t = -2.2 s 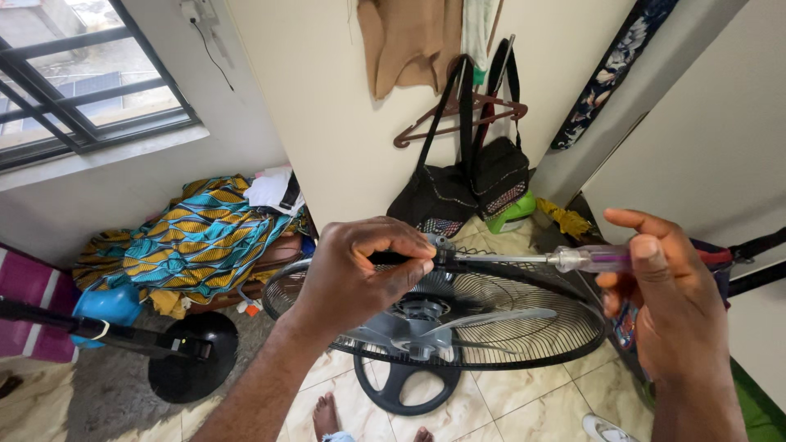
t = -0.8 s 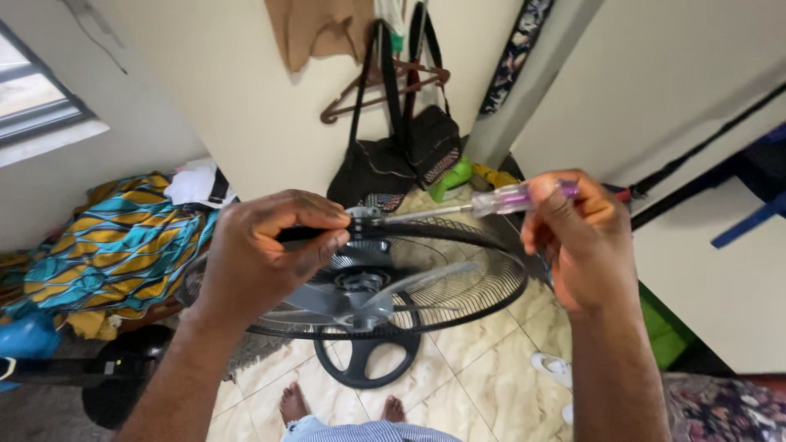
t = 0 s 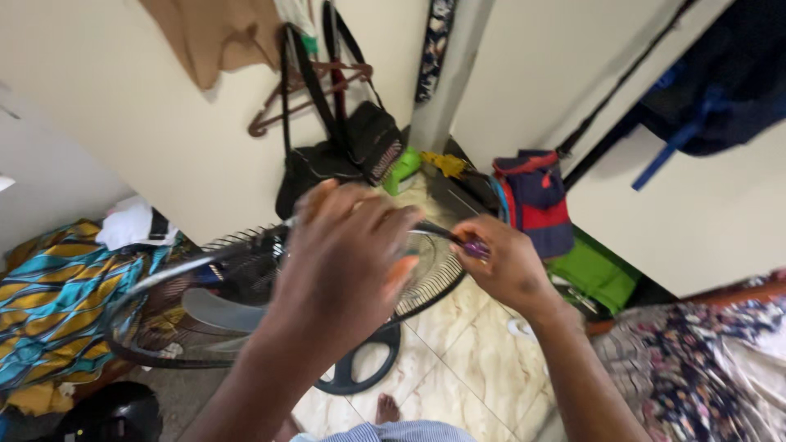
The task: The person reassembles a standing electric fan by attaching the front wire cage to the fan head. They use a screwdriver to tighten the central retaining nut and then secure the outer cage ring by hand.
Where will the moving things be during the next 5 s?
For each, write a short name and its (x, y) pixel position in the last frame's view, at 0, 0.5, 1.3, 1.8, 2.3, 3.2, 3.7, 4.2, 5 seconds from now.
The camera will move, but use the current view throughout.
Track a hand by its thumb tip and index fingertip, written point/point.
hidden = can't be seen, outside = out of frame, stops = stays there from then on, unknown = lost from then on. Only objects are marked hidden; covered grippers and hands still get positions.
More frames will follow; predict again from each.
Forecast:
purple-handled screwdriver: (475, 248) (475, 252) (474, 241) (409, 220) (409, 232) (352, 217) (356, 245) (389, 264) (450, 230)
standing fan with black-rimmed wire cage and gray blades: (280, 292) (293, 288) (302, 305) (303, 304) (303, 305) (287, 305) (289, 316) (298, 317) (302, 305)
left hand: (411, 260)/(416, 209) (431, 228)/(434, 225) (99, 284)/(39, 265) (152, 302)/(111, 312) (162, 288)/(120, 299) (256, 243)/(246, 225) (260, 257)/(241, 246) (231, 266)/(206, 262) (147, 305)/(125, 301)
right hand: (454, 251)/(459, 232) (461, 253)/(469, 244) (436, 252)/(450, 220) (382, 233)/(393, 218) (385, 225)/(400, 226) (323, 241)/(338, 217) (330, 250)/(339, 239) (370, 240)/(338, 233) (427, 222)/(432, 214)

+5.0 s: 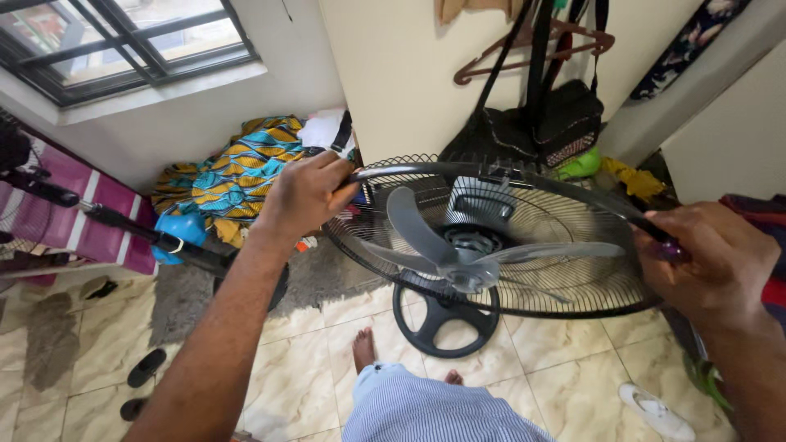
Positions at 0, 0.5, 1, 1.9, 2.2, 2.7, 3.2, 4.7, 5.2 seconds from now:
purple-handled screwdriver: (672, 249) (676, 251) (691, 249) (702, 262) (701, 259) (645, 214) (571, 195) (565, 197) (566, 200)
left hand: (355, 189)/(344, 178) (349, 186)/(329, 179) (342, 199)/(329, 200) (343, 224)/(341, 227) (342, 228)/(334, 228) (383, 183)/(370, 154) (467, 182)/(465, 153) (371, 178)/(361, 170) (459, 202)/(462, 164)
right hand: (643, 229)/(657, 222) (635, 235)/(656, 223) (644, 234)/(674, 236) (658, 240)/(681, 257) (654, 239)/(683, 257) (572, 210)/(607, 187) (536, 203)/(561, 183) (538, 189)/(554, 186) (528, 211)/(556, 185)

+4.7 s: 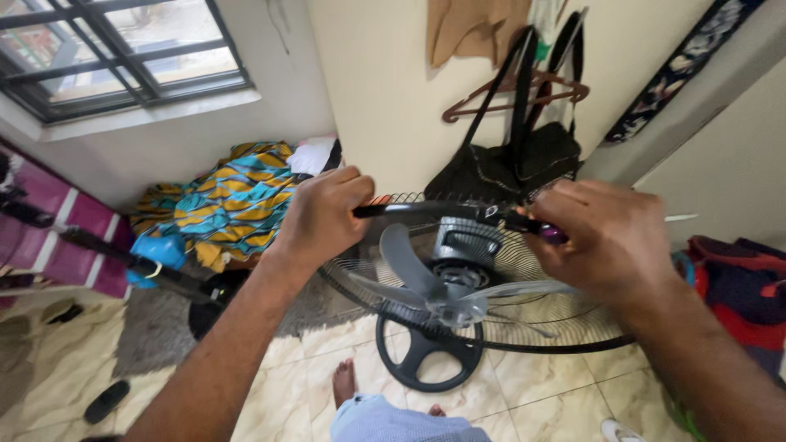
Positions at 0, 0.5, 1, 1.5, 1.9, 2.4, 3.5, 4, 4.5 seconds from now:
purple-handled screwdriver: (555, 232) (557, 236) (553, 239) (551, 241) (656, 281) (641, 280) (662, 344) (666, 350) (664, 354)
standing fan with black-rimmed wire cage and gray blades: (462, 282) (466, 274) (477, 279) (481, 281) (482, 280) (485, 287) (472, 273) stops
left hand: (371, 208)/(361, 200) (457, 235)/(461, 200) (480, 224)/(493, 201) (487, 225)/(491, 205) (519, 248)/(502, 207) (591, 275)/(611, 247) (673, 326)/(680, 318) (669, 320)/(673, 309) (664, 316)/(673, 305)
right hand: (530, 224)/(545, 222) (522, 245)/(548, 222) (527, 242)/(540, 224) (526, 246)/(537, 218) (615, 274)/(639, 259) (609, 277)/(630, 264) (644, 336)/(659, 322) (641, 340)/(654, 319) (644, 338)/(652, 328)

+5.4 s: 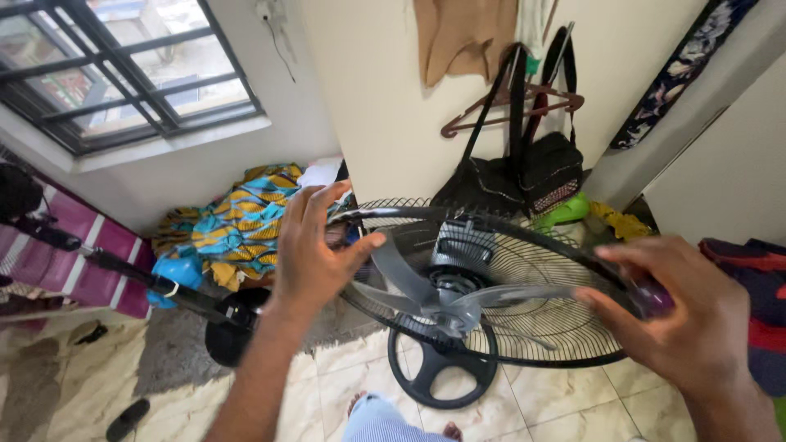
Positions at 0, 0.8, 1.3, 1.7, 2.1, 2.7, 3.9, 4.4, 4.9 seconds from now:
purple-handled screwdriver: (655, 297) (527, 237) (484, 234) (478, 236) (475, 231) (514, 236) (554, 250) (558, 255) (657, 328)
standing fan with black-rimmed wire cage and gray blades: (459, 290) (421, 273) (403, 273) (405, 272) (411, 270) (420, 279) (424, 277) (427, 276) (444, 283)
left hand: (378, 234)/(342, 192) (345, 213)/(332, 209) (401, 228)/(396, 199) (427, 214)/(447, 192) (425, 212)/(443, 192) (454, 248)/(458, 216) (339, 229)/(327, 216) (342, 223)/(323, 217) (320, 240)/(307, 238)
right hand: (578, 292)/(607, 246) (498, 238)/(508, 222) (446, 233)/(483, 224) (452, 236)/(462, 212) (454, 234)/(463, 210) (499, 238)/(512, 229) (525, 246)/(541, 234) (528, 254)/(546, 239) (624, 301)/(649, 316)

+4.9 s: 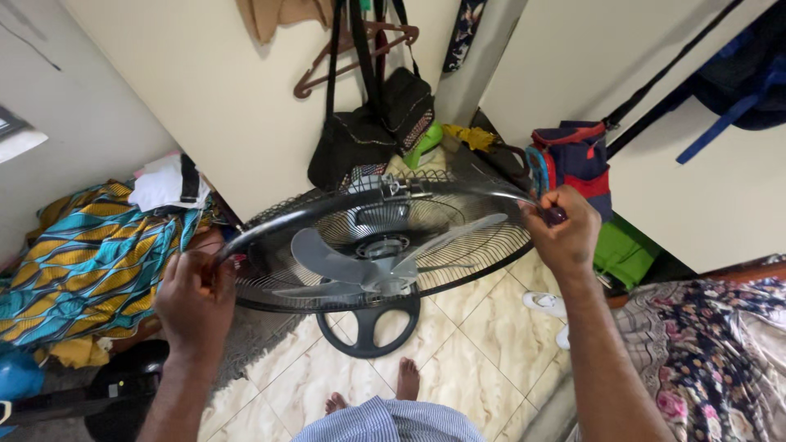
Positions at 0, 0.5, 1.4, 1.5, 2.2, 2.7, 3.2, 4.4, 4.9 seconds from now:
purple-handled screwdriver: (554, 215) (551, 219) (548, 238) (550, 239) (544, 239) (569, 222) (544, 197) (561, 164) (444, 178)
standing fan with black-rimmed wire cage and gray blades: (381, 250) (385, 252) (376, 246) (375, 247) (362, 244) (392, 237) (404, 233) (401, 232) (378, 249)
left hand: (228, 262)/(210, 267) (231, 256)/(211, 267) (466, 295)/(467, 309) (482, 281)/(486, 295) (484, 265)/(494, 262) (535, 286)/(534, 286) (520, 186)/(535, 172) (403, 182)/(365, 152) (307, 212)/(302, 196)
right hand: (525, 204)/(546, 208) (521, 209)/(548, 218) (528, 230)/(540, 235) (527, 233)/(538, 236) (526, 234)/(537, 238) (532, 221)/(548, 209) (519, 202)/(534, 187) (506, 182)/(534, 148) (416, 196)/(433, 175)

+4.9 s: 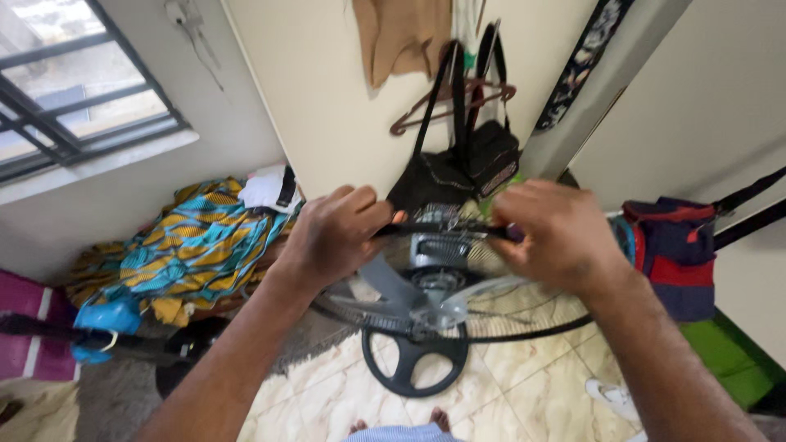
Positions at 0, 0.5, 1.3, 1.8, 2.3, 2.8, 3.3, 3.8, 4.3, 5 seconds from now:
purple-handled screwdriver: (516, 231) (510, 234) (548, 256) (437, 357) (440, 351) (409, 353) (408, 352) (435, 369) (504, 390) (427, 352)
standing fan with black-rimmed wire cage and gray blades: (440, 282) (414, 288) (424, 286) (454, 271) (454, 273) (454, 276) (449, 274) (455, 270) (450, 275) (442, 286)
left hand: (384, 235)/(384, 221) (348, 241)/(324, 229) (309, 259)/(285, 258) (342, 315)/(344, 313) (350, 312)/(351, 315) (356, 307)/(349, 315) (353, 306)/(341, 318) (355, 308)/(343, 316) (350, 315)/(344, 311) (300, 293)/(292, 291)
right hand: (485, 242)/(506, 226) (479, 244)/(495, 225) (484, 242)/(529, 223) (413, 356)/(423, 361) (422, 351)/(427, 353) (391, 359)/(398, 358) (400, 359)/(402, 336) (430, 374)/(431, 347) (504, 332)/(510, 322) (408, 359)/(415, 352)

